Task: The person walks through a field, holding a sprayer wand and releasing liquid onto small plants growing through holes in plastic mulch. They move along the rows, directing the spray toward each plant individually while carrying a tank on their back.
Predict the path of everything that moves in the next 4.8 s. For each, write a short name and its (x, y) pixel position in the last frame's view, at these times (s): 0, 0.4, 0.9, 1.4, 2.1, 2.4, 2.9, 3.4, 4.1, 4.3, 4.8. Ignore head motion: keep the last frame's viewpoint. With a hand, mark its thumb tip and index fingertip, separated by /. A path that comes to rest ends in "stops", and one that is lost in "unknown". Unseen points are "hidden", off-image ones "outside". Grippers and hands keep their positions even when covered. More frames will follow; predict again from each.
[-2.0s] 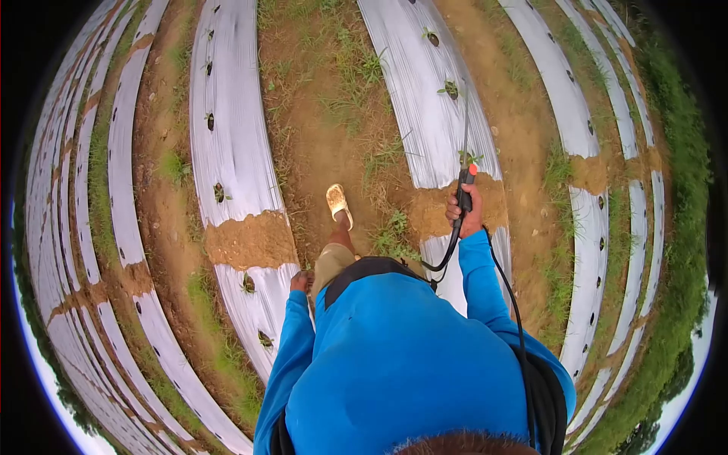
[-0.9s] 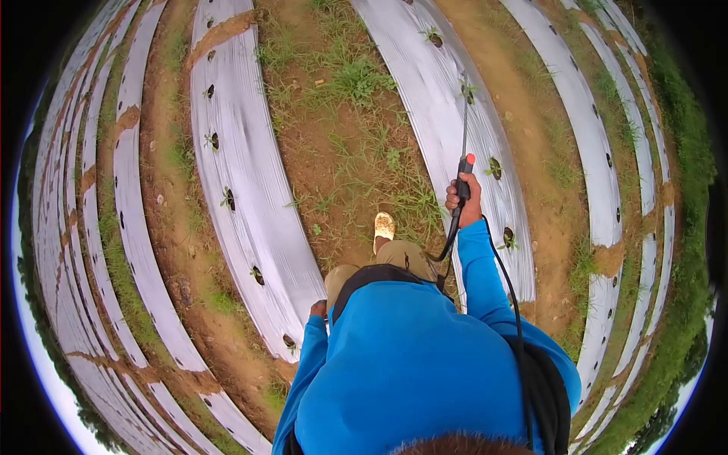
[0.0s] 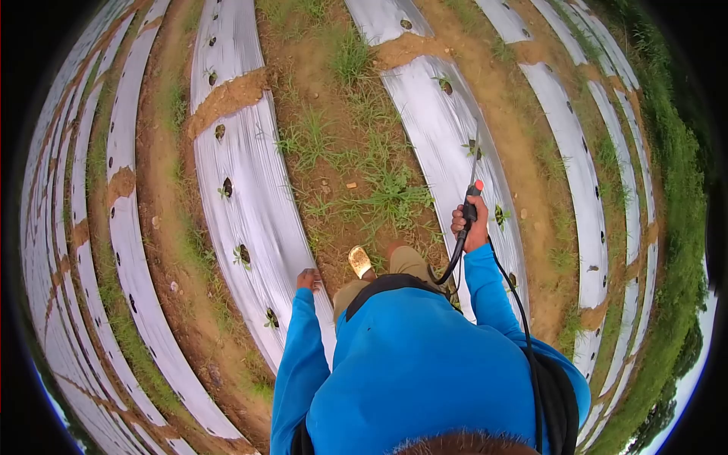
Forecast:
sprayer wand with black handle: (473, 192) (427, 89) (386, 14) outside outside outside outside outside outside stops
left hand: (313, 270)/(317, 272) (294, 213)/(299, 217) (269, 119)/(275, 126) (252, 71)/(254, 75) (255, 15)/(257, 19) outside outside outside outside outside outside
right hand: (473, 198)/(464, 207) (427, 94)/(422, 104) (387, 15)/(383, 23) outside outside outside outside outside outside stops

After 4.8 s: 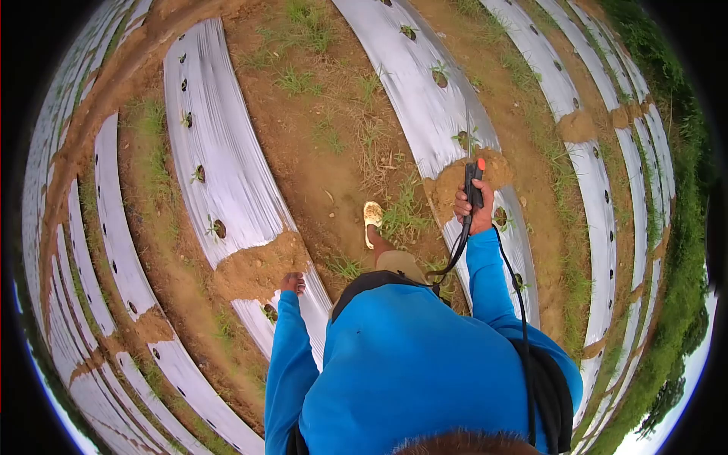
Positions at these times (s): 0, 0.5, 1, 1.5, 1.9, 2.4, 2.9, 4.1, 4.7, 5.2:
sprayer wand with black handle: (471, 173) (433, 62) outside outside outside outside (176, 1) outside (180, 8) (172, 38)
left hand: (295, 273)/(301, 275) (285, 198)/(291, 204) (269, 104)/(273, 108) (245, 68)/(247, 68) (242, 32)/(246, 35) (234, 58)/(237, 58) (292, 37)/(299, 39) outside outside outside
right hand: (477, 185)/(464, 191) (438, 69)/(429, 76) outside outside outside outside outside/(182, 1) outside outside (172, 28)/(181, 25)

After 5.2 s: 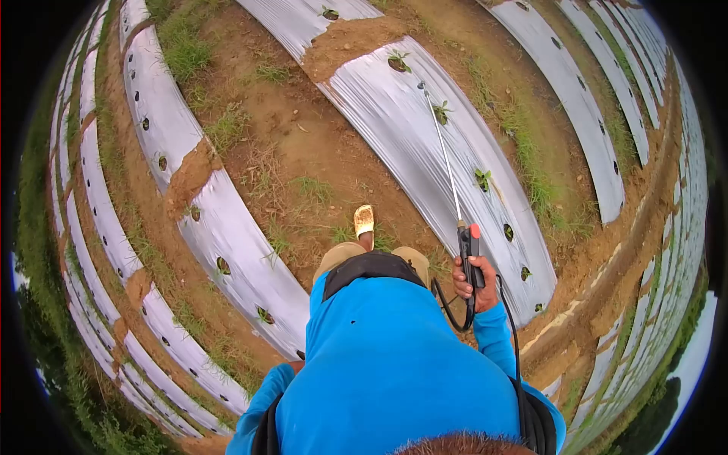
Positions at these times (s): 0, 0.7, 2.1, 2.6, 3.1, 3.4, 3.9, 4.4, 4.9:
sprayer wand with black handle: (465, 234) (353, 76) outside outside outside hidden hidden hidden hidden
left hand: (310, 357)/(311, 362) (249, 245)/(252, 248) (179, 5)/(181, 7) (168, 34)/(169, 35) (177, 12)/(178, 15) outside outside outside outside
right hand: (475, 257)/(460, 262) (361, 84)/(354, 99) outside outside outside unknown

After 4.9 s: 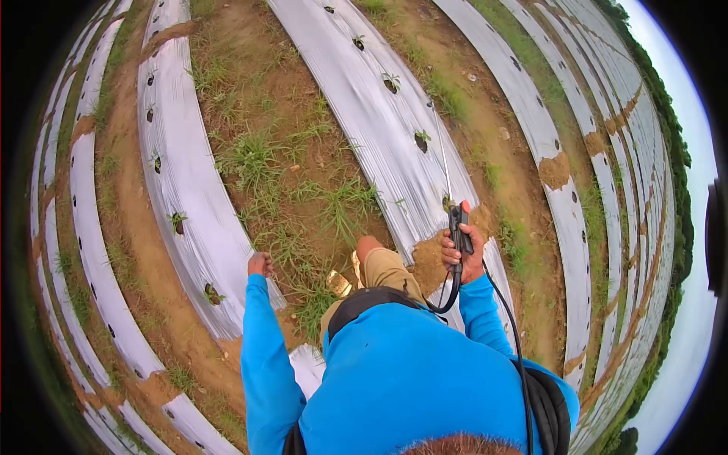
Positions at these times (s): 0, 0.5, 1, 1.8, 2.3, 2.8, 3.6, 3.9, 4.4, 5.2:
sprayer wand with black handle: (456, 214) (368, 49) outside outside outside outside outside outside outside hidden
left hand: (264, 254)/(268, 257) (248, 208)/(251, 213) (220, 147)/(221, 150) (193, 53)/(194, 57) (191, 15)/(193, 17) outside outside outside outside outside
right hand: (464, 225)/(450, 234) (377, 53)/(365, 61) outside/(299, 0) outside outside outside outside outside outside unknown

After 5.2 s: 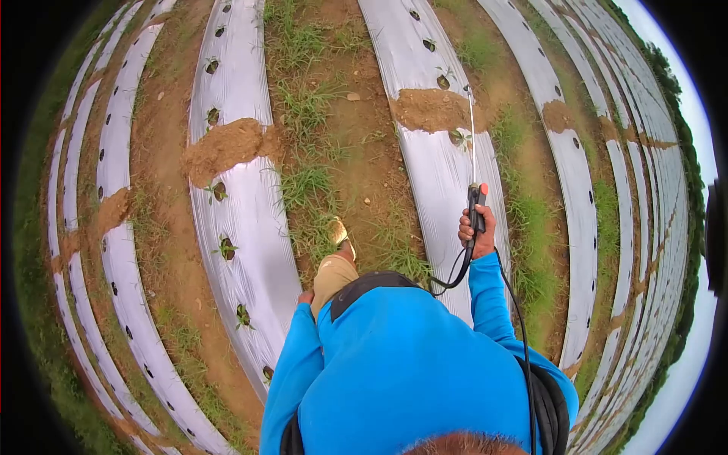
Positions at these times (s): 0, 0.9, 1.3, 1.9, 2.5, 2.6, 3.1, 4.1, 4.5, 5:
sprayer wand with black handle: (474, 193) outside outside outside outside outside outside outside stops
left hand: (312, 291)/(313, 293) (274, 130)/(274, 137) (281, 50)/(283, 52) outside outside outside outside outside outside outside
right hand: (480, 208)/(468, 215) outside outside outside outside outside outside outside outside outside

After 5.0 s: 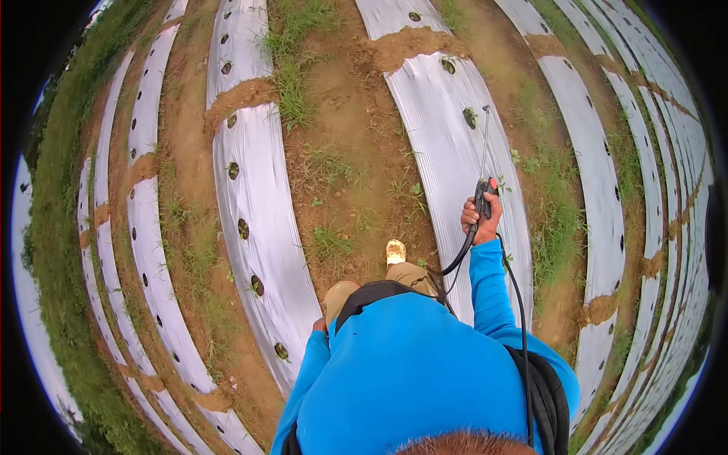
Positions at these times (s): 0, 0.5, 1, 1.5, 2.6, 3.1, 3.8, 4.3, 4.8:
sprayer wand with black handle: (483, 188) (426, 58) outside outside outside outside outside outside outside
left hand: (322, 315)/(327, 318) (298, 181)/(303, 183) (273, 49)/(276, 50) (270, 50)/(270, 56) outside outside outside stops
right hand: (488, 195)/(475, 202) (430, 61)/(421, 68) outside outside outside outside outside outside outside

